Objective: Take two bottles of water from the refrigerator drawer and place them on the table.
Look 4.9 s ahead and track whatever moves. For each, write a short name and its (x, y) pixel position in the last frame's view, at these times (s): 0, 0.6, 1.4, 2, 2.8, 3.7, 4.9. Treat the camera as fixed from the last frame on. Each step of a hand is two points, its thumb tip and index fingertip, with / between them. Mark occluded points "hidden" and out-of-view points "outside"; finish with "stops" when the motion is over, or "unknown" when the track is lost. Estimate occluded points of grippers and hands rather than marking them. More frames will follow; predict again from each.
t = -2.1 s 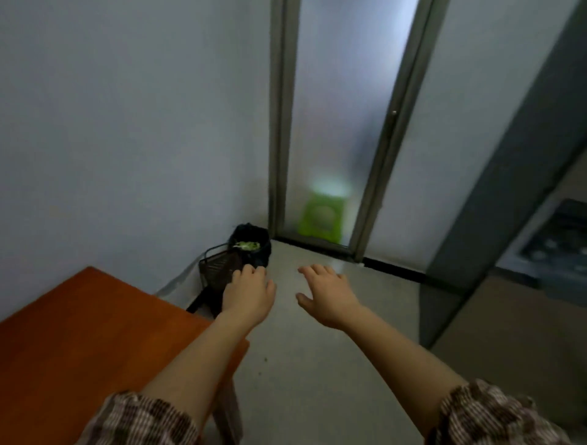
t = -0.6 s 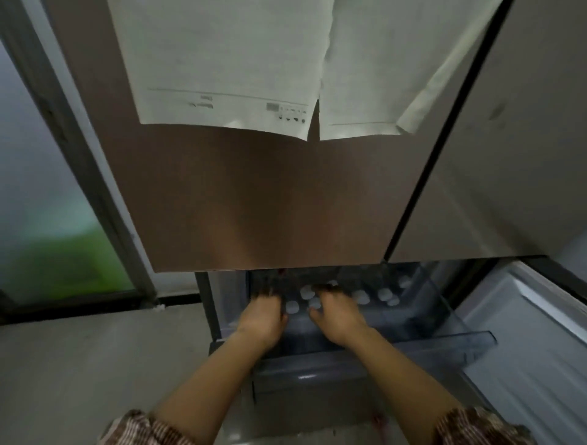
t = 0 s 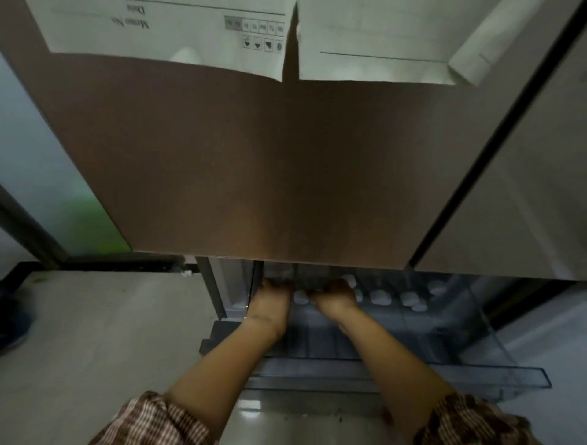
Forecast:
clear water bottle with red label: (278, 275) (272, 267) (66, 386) outside hidden hidden hidden
clear water bottle with red label: (317, 278) (323, 280) outside hidden hidden hidden hidden
left hand: (281, 297)/(289, 283) (273, 296)/(274, 292) unknown
right hand: (309, 285)/(313, 283) (328, 301)/(335, 307) unknown

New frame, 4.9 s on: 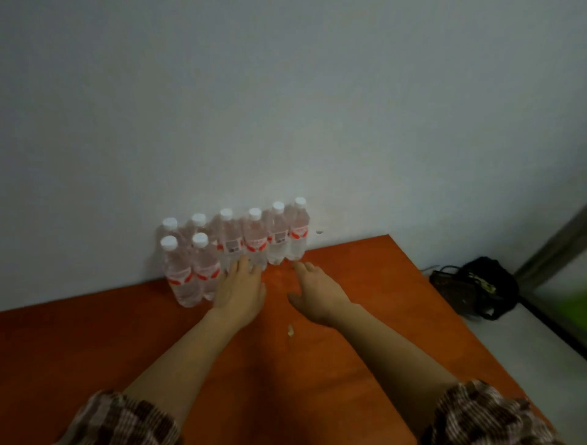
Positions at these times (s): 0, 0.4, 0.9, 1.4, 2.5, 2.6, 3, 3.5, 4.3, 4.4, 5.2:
left hand: (263, 280)/(258, 264) (558, 418)/(535, 387) outside unknown
right hand: (288, 291)/(291, 261) outside unknown

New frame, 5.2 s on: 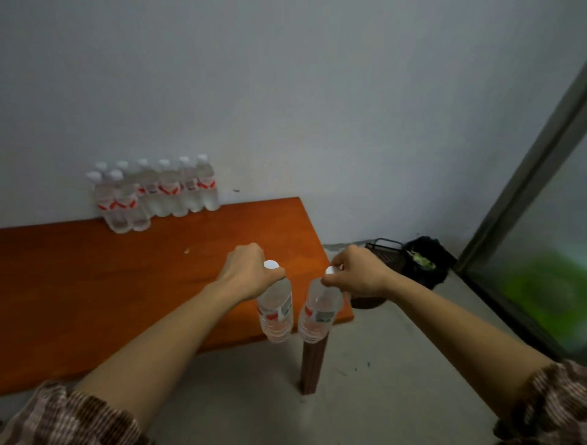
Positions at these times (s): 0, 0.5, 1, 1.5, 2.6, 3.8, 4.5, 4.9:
clear water bottle with red label: (275, 305) (190, 231) (154, 203) (146, 197) (150, 201) stops
clear water bottle with red label: (320, 309) (229, 234) (180, 204) (165, 194) (170, 198) stops
left hand: (281, 269)/(260, 276) (189, 196)/(177, 209) (151, 174)/(142, 182) (146, 168)/(136, 174) (141, 160)/(140, 165) outside unknown
right hand: (323, 278)/(342, 285) (218, 203)/(234, 209) (172, 181)/(180, 184) (157, 174)/(160, 173) (159, 175)/(169, 165) outside unknown

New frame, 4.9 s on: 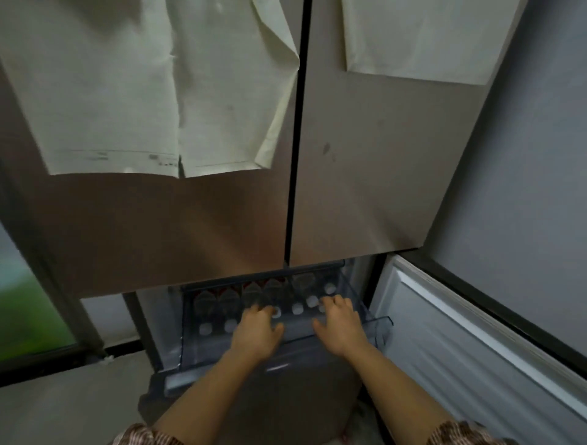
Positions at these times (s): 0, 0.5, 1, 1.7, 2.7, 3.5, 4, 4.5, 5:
clear water bottle with red label: hidden hidden (288, 301) (268, 308) hidden hidden hidden hidden hidden
clear water bottle with red label: hidden hidden (322, 294) (309, 294) hidden hidden hidden hidden hidden
left hand: (280, 320)/(274, 308) (305, 299)/(302, 296) (302, 298)/(304, 299) (267, 315)/(264, 332) unknown
right hand: (314, 316)/(322, 297) (326, 294)/(327, 293) (319, 284)/(324, 282) (317, 297)/(318, 304) unknown

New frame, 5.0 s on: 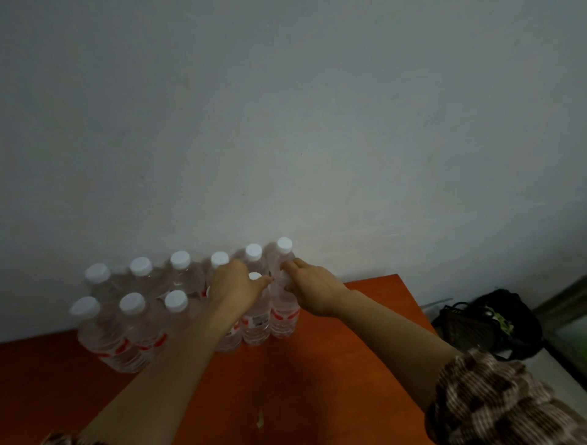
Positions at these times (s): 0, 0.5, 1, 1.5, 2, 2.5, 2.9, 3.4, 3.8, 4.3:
left hand: (269, 273)/(250, 289) (272, 273)/(260, 258) (464, 422)/(453, 387) unknown
right hand: (292, 287)/(286, 269) (297, 295)/(302, 262) outside/(531, 411) unknown

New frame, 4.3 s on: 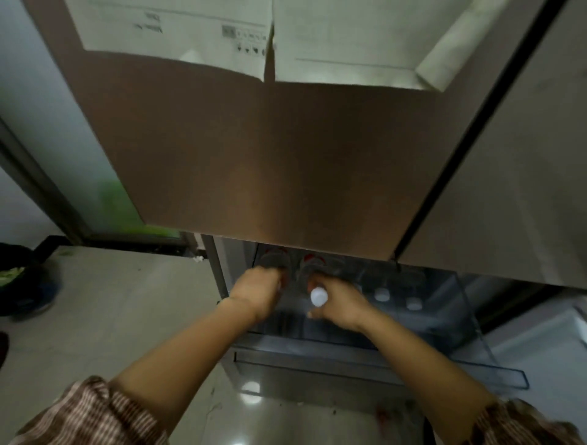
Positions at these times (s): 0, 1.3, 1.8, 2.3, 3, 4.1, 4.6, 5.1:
clear water bottle with red label: (313, 274) outside hidden hidden hidden hidden hidden hidden

